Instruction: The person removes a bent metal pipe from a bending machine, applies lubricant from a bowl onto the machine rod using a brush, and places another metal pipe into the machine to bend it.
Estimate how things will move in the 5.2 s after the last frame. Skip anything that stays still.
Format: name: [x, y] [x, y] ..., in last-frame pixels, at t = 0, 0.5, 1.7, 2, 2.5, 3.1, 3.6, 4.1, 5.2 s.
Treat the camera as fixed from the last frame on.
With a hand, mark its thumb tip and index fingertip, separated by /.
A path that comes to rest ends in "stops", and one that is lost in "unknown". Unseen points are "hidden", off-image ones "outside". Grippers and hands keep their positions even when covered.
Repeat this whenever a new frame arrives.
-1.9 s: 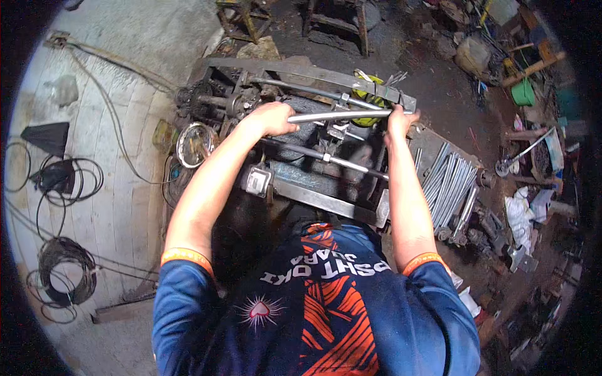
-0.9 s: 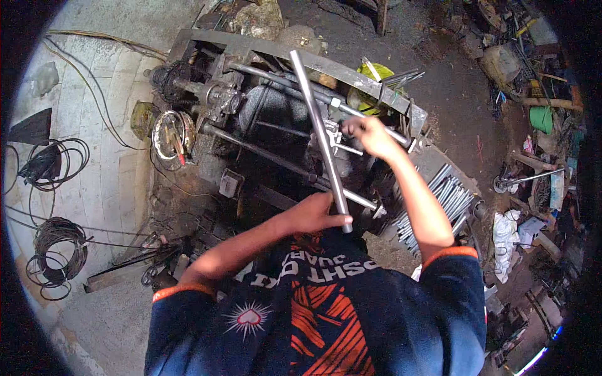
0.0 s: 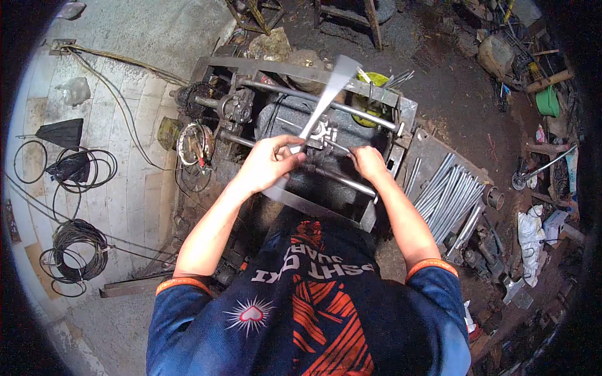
thick steel handle bar: [313, 122] [302, 121] [295, 125] [295, 125] [295, 125] [295, 125] [295, 125] [307, 129] [301, 123]
thin metal rod: [315, 134] [324, 139] [377, 150] [339, 149] [382, 170] [372, 148] [344, 140] [330, 135] [339, 134]
left hand: [299, 159]/[300, 144] [296, 181]/[313, 159] [364, 201]/[366, 184] [339, 198]/[347, 186] [261, 131]/[264, 129] [299, 131]/[303, 134] [300, 136]/[300, 137] [290, 118]/[290, 118] [298, 115]/[298, 116]
right hand: [351, 155]/[354, 156] [352, 154]/[356, 154] [373, 224]/[368, 214] [345, 219]/[353, 198] [380, 168]/[379, 162] [372, 142]/[372, 142] [336, 141]/[336, 140] [319, 142]/[296, 123] [329, 136]/[341, 142]

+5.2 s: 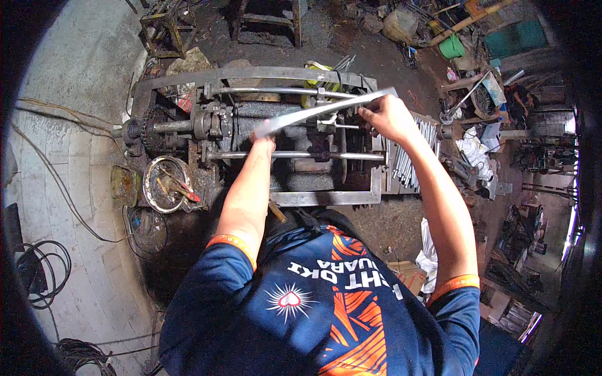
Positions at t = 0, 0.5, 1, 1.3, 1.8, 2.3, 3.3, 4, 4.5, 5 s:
thick steel handle bar: [325, 109] [322, 115] [322, 108] [326, 115] [325, 116] [327, 114] [313, 108] [308, 110] [302, 111] [302, 111]
pink-handled toothbrush: hidden hidden hidden hidden hidden hidden hidden [168, 186] [167, 183] [182, 144]
left hand: [266, 120]/[265, 121] [264, 124]/[266, 123] [267, 122]/[265, 124] [266, 123]/[268, 123] [266, 126]/[268, 125] [267, 122]/[264, 124] [261, 126]/[255, 127] [264, 138]/[260, 126] [169, 186]/[167, 189] [166, 195]/[160, 193]
right hand: [362, 112]/[367, 116] [357, 117]/[360, 112] [351, 113]/[354, 107] [350, 113]/[348, 96] [340, 107]/[331, 94] [326, 135]/[324, 142] [344, 89]/[353, 93] [283, 138]/[282, 117] [178, 188]/[189, 181] [210, 152]/[220, 149]

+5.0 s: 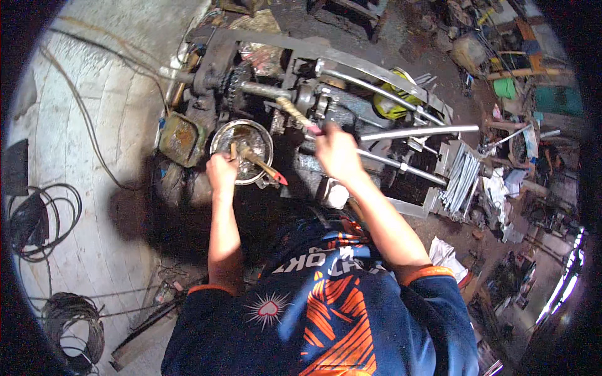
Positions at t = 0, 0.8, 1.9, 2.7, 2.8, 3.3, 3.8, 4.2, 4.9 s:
thick steel handle bar: [420, 132] [442, 145] [433, 143] stops
pink-handled toothbrush: [305, 120] [427, 141] [419, 139] [420, 138] [423, 138] [401, 177] [391, 153] [388, 152] [384, 160]
small wooden-handled brush: [233, 151] [371, 117] [361, 127] [366, 127] stops
left hand: [235, 159]/[228, 156] [366, 121]/[366, 115] [356, 126]/[357, 123] [363, 127]/[361, 131] stops
right hand: [322, 136]/[329, 135] [414, 150]/[418, 150] [406, 151]/[410, 151] [406, 150]/[410, 150] [408, 150]/[415, 146] [394, 184]/[397, 176] [381, 170]/[383, 166] [378, 170]/[380, 166] [375, 176]/[376, 169]

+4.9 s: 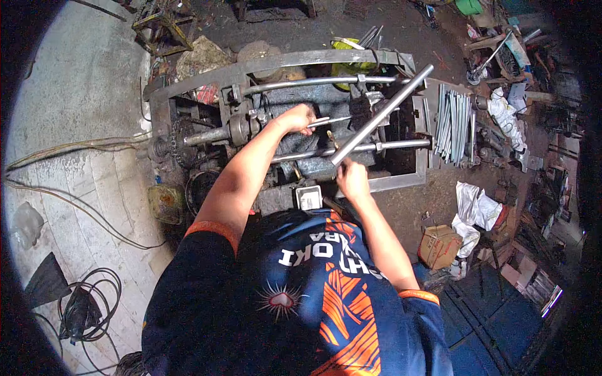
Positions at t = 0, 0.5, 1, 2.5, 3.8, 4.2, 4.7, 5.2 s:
pink-handled toothbrush: [339, 152] [318, 143] [333, 140] [336, 142] [231, 217] [215, 210] stops
small wooden-handled brush: [318, 120] [314, 117] [314, 118] [208, 198] [215, 193] [213, 179] [208, 186] [208, 186]
brown machine lever: [332, 205] [332, 205] [332, 205] [332, 205] [332, 205] [332, 205] [323, 205] [321, 217]
left hand: [314, 119]/[314, 125] [310, 121]/[313, 124] [311, 119]/[311, 124] [205, 208]/[206, 204] [210, 206]/[205, 204] [229, 202]/[222, 197] [331, 206]/[328, 211] [328, 200]/[315, 207]
right hand: [341, 167]/[341, 159] [326, 163]/[325, 141] [334, 166]/[335, 163] [342, 154]/[342, 148] [235, 212]/[238, 196] [344, 178]/[345, 168] [373, 122]/[384, 90] [368, 101]/[363, 87]

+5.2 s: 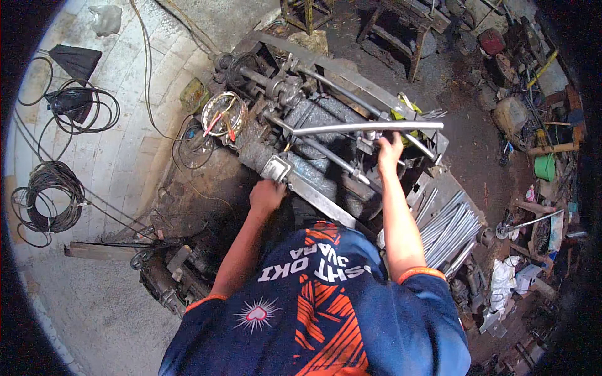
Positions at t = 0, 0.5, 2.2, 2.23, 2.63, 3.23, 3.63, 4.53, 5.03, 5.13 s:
thick steel handle bar: [369, 126] [371, 129] [346, 114] [346, 114] [346, 116] [346, 119] [347, 123] [348, 126] [346, 117] [345, 113]
thin metal rod: [367, 143] [367, 143] [333, 116] [333, 116] [333, 117] [330, 112] [327, 111] [327, 111] [330, 113] hidden
sliding metal clamp: [371, 140] [368, 147] [348, 129] [348, 130] [349, 130] [346, 129] [347, 122] stops
left hand: [288, 183]/[277, 182] [300, 121]/[305, 133] [275, 102]/[279, 113] [275, 102]/[279, 113] [274, 103]/[279, 113] [274, 105]/[278, 114] [273, 108]/[280, 116] [271, 106]/[281, 112] [280, 112]/[275, 108] [273, 126]/[265, 115]
right hand: [380, 138]/[385, 128] [379, 132]/[378, 125] [354, 119]/[353, 110] [354, 119]/[353, 110] [354, 120]/[353, 112] [354, 119]/[351, 112] [356, 116]/[352, 111] [358, 119]/[354, 111] [358, 111]/[356, 108] [351, 120]/[357, 109]

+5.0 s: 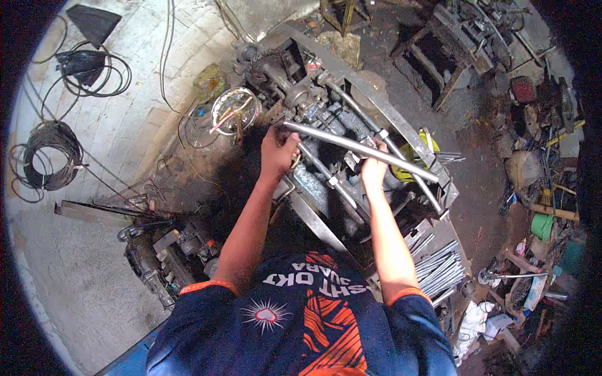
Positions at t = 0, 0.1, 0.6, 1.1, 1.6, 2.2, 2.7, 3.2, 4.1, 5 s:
thick steel handle bar: [361, 149] [361, 144] [363, 134] [369, 138] [367, 135] [366, 136] [365, 131] stops
sliding metal clamp: [359, 156] [356, 157] [348, 162] stops
left hand: [294, 132]/[289, 126] [283, 147]/[277, 133] [275, 207]/[270, 201] [280, 213]/[280, 208] [283, 217]/[283, 213] [280, 217]/[281, 213] [277, 218]/[280, 212] [277, 214]/[281, 209] stops
right hand: [375, 146]/[374, 140] [366, 154]/[375, 142] [366, 160]/[367, 126] [371, 160]/[371, 129] [370, 156]/[371, 130] [375, 149]/[370, 132] [369, 142]/[364, 125] [370, 142]/[365, 127] [368, 139]/[362, 126] [367, 134]/[375, 132]

